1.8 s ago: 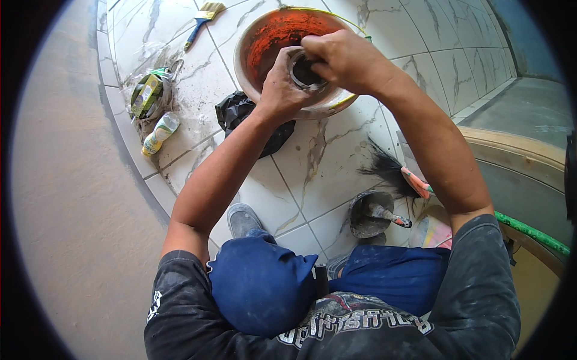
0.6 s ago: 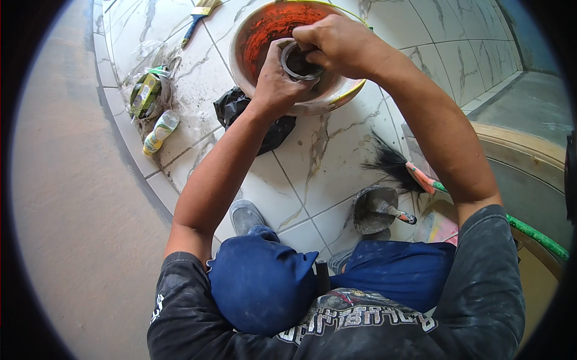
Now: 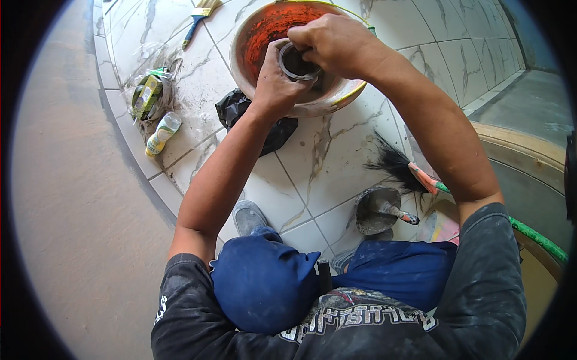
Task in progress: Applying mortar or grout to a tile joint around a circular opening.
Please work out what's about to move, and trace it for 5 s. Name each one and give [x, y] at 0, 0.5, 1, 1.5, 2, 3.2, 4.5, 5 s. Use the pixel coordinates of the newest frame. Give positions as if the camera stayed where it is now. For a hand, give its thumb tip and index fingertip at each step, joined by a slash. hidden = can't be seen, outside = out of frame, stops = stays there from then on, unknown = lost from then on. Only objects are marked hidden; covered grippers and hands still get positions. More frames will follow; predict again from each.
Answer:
clear plastic cup of grout: [299, 62] [291, 64] [288, 65] [289, 65] [290, 63] [289, 65] [298, 59] [296, 60]
right hand: [301, 55]/[301, 47] [295, 53]/[295, 48] [294, 56]/[294, 50] [290, 50]/[291, 44] [292, 52]/[290, 48] [291, 51]/[293, 44] [298, 54]/[297, 47] [296, 52]/[292, 45]

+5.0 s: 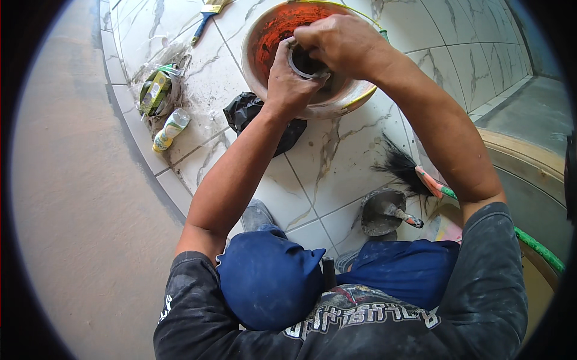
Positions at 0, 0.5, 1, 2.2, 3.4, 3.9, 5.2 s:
clear plastic cup of grout: [307, 60] [306, 57] [303, 57] [308, 58] [291, 55] [162, 114] hidden
small metal putty knife: [307, 49] [308, 44] [304, 40] [321, 46] [344, 50] [354, 103] hidden
left hand: [327, 74]/[304, 44] [328, 73]/[302, 42] [326, 71]/[303, 42] [326, 75]/[304, 42] [314, 67]/[282, 38] [211, 124]/[161, 74] unknown
right hand: [308, 53]/[304, 45] [310, 50]/[311, 44] [307, 42]/[311, 36] [327, 41]/[334, 30] [352, 37]/[354, 31] [360, 66]/[366, 53] outside

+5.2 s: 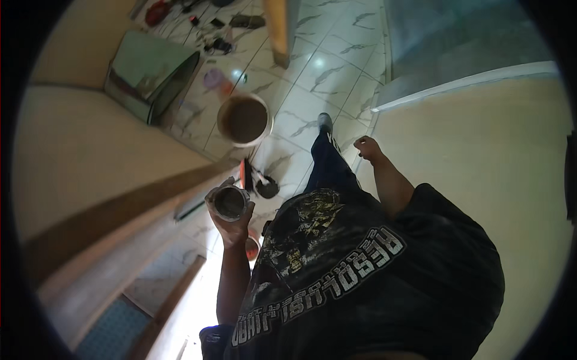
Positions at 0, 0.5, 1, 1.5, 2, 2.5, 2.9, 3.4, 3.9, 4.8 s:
clear plastic cup of grout: [229, 202] [320, 21] outside outside outside hidden hidden hidden outside [379, 11]
left hand: [251, 203]/[226, 187] [344, 34]/[313, 9] outside outside outside unknown
right hand: [351, 143]/[354, 144] [398, 95]/[399, 99] [395, 98]/[396, 101] [407, 54]/[407, 56] [389, 72]/[390, 74] [273, 71]/[268, 76] [334, 16]/[329, 22] outside [297, 12]/[292, 18] [351, 45]/[355, 53]

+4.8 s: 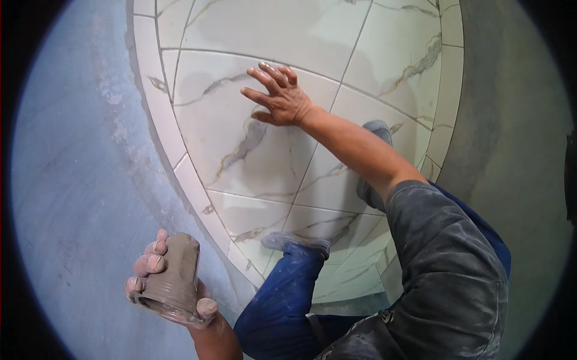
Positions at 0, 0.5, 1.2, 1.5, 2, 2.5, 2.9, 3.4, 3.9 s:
clear plastic cup of grout: [173, 279] [164, 174] [200, 95] [201, 81] [198, 71] [201, 72] [203, 70] [204, 71] [210, 71]
left hand: [221, 319]/[130, 271] [207, 175]/[144, 139] [230, 90]/[194, 85] [226, 75]/[193, 74] [220, 68]/[188, 67] [224, 70]/[191, 67] [225, 70]/[193, 66] [226, 71]/[194, 68] [231, 73]/[200, 67]
right hand: [254, 116]/[243, 92] [341, 112]/[323, 82] [354, 15]/outside outside stops

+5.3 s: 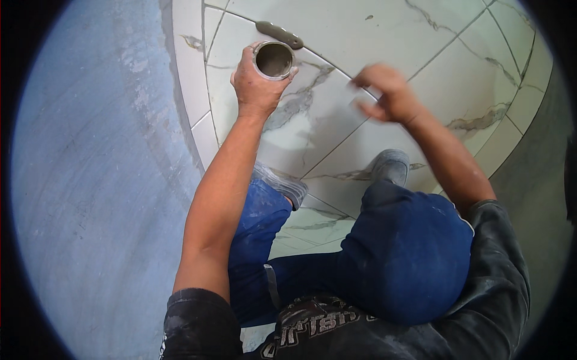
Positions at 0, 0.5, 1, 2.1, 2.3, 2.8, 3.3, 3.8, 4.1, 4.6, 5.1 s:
clear plastic cup of grout: [273, 60] [247, 79] [212, 105] [289, 88] [294, 81] [296, 71] [297, 68] [301, 71] [308, 72] [315, 76] [324, 81]
left hand: [297, 72]/[268, 48] [278, 85]/[235, 62] [246, 100]/[200, 85] [313, 99]/[279, 71] [318, 92]/[285, 66] [315, 80]/[284, 60] [317, 79]/[285, 58] [320, 84]/[289, 60] [325, 85]/[295, 60] [332, 90]/[302, 62] [340, 96]/[315, 67]
right hand: [360, 95]/[360, 80] [301, 135]/[310, 123] [264, 110]/[269, 104] [384, 90]/[393, 92] [410, 65]/[417, 71] [406, 64]/[415, 69] stops

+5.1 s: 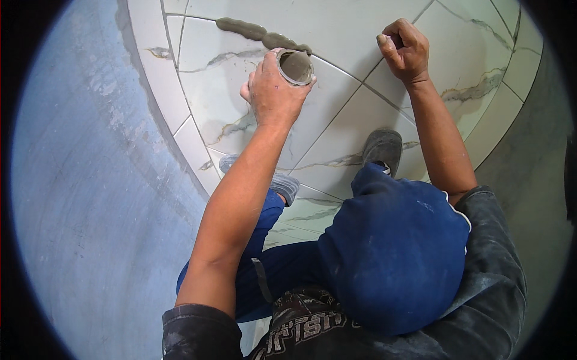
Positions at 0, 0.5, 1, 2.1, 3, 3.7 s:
clear plastic cup of grout: [294, 67] [307, 73] [316, 79] [337, 103] [337, 127] [449, 250]
left hand: [313, 80]/[282, 54] [324, 87]/[294, 57] [332, 94]/[307, 62] [342, 118]/[331, 87] [368, 163]/[312, 58] [310, 108]/[302, 82]
right hand: [377, 37]/[387, 37] [377, 35]/[388, 37] [379, 36]/[392, 38] [376, 35]/[388, 35] [326, 133]/[340, 80] [430, 248]/[474, 229]

